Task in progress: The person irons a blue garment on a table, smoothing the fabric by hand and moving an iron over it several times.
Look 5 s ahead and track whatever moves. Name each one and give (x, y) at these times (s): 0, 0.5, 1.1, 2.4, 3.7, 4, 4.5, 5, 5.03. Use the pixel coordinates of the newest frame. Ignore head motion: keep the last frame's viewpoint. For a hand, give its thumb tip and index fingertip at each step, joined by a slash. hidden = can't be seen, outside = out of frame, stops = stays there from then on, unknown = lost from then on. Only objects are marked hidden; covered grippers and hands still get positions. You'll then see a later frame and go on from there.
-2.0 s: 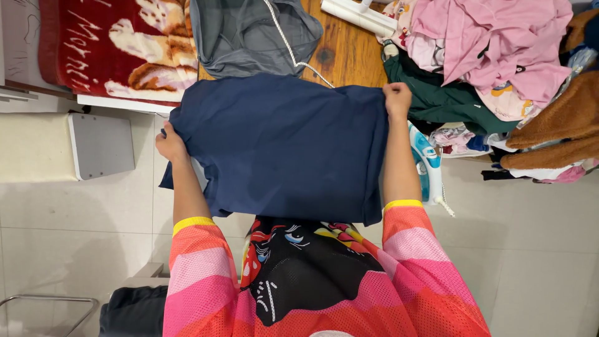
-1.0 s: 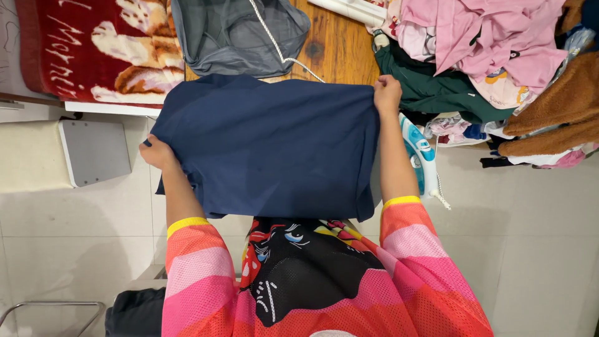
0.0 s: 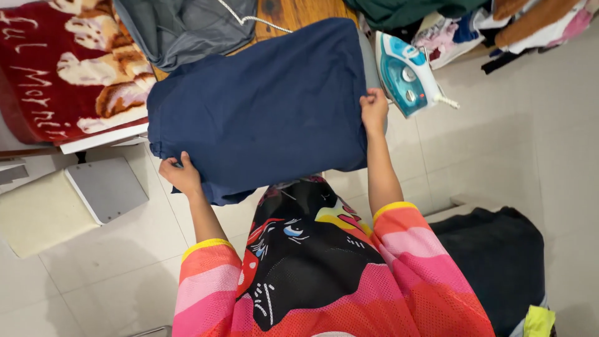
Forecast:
navy blue garment: (259, 114) (265, 110) (275, 111) (276, 109) (273, 109) (272, 102) (269, 120) (288, 117) (289, 117)
teal and white iron: (405, 74) (405, 74) (405, 74) (405, 74) (405, 74) (405, 74) (406, 72) (436, 59) (439, 57)
left hand: (185, 154)/(178, 161) (193, 165)/(198, 178) (207, 179)/(209, 185) (203, 171)/(201, 172) (182, 151)/(179, 153) (178, 152)/(165, 152) (321, 101)/(307, 80) (388, 61)/(382, 39) (389, 60)/(383, 40)
right hand: (362, 98)/(369, 92) (371, 109)/(378, 110) (393, 128)/(394, 131) (397, 139)/(395, 139) (333, 94)/(343, 78) (345, 82)/(359, 68) (411, 75)/(428, 61) (445, 61)/(453, 54) (448, 59)/(456, 52)

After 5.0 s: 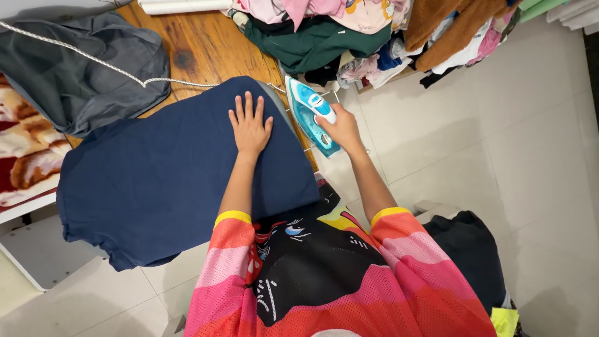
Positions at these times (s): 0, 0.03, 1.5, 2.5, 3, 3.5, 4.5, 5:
navy blue garment: (187, 176) (188, 176) (172, 167) stops
teal and white iron: (312, 114) (313, 114) (304, 81) (249, 103) (220, 139) (252, 146) (255, 117) (253, 145)
left hand: (271, 118)/(260, 98) (271, 117)/(261, 98) (221, 165)/(197, 159) (221, 166)/(199, 161) (175, 202)/(156, 201) (177, 200)/(152, 194) (172, 200)/(147, 192) (177, 202)/(147, 199)
right hand: (316, 118)/(326, 109) (318, 117)/(327, 107) (311, 82)/(316, 66) (250, 108)/(258, 84) (190, 145)/(205, 134) (227, 143)/(241, 148) (234, 101)/(249, 117) (250, 152)/(252, 140)

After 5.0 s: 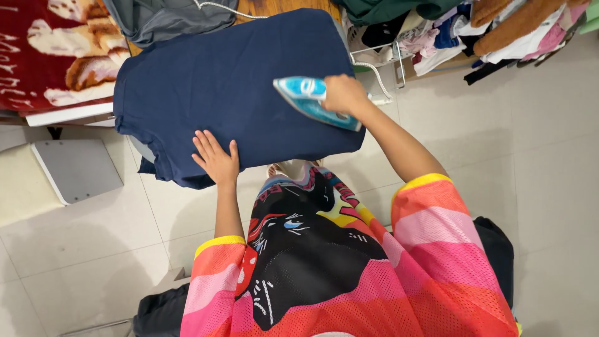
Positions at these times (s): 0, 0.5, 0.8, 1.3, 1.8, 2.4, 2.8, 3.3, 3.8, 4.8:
navy blue garment: (236, 97) (236, 97) (236, 97) (236, 97) (236, 97) (210, 101) (209, 97) (227, 98) (235, 94) (240, 90)
teal and white iron: (316, 101) (317, 92) (307, 78) (284, 110) (253, 64) (233, 90) (217, 99) (182, 121) (191, 119) (200, 115)
left hand: (233, 142)/(205, 132) (227, 152)/(196, 147) (227, 152)/(198, 147) (215, 150)/(183, 150) (208, 148)/(178, 150) (179, 163)/(174, 161) (159, 168)/(147, 167) (168, 151)/(168, 153) (186, 154)/(189, 154) (196, 156)/(200, 157)
right hand: (326, 102)/(329, 91) (327, 83)/(330, 78) (316, 71)/(317, 64) (293, 107)/(289, 99) (255, 53)/(254, 47) (236, 81)/(233, 74) (221, 93)/(216, 86) (185, 113)/(181, 109) (195, 112)/(191, 107) (204, 109)/(200, 103)

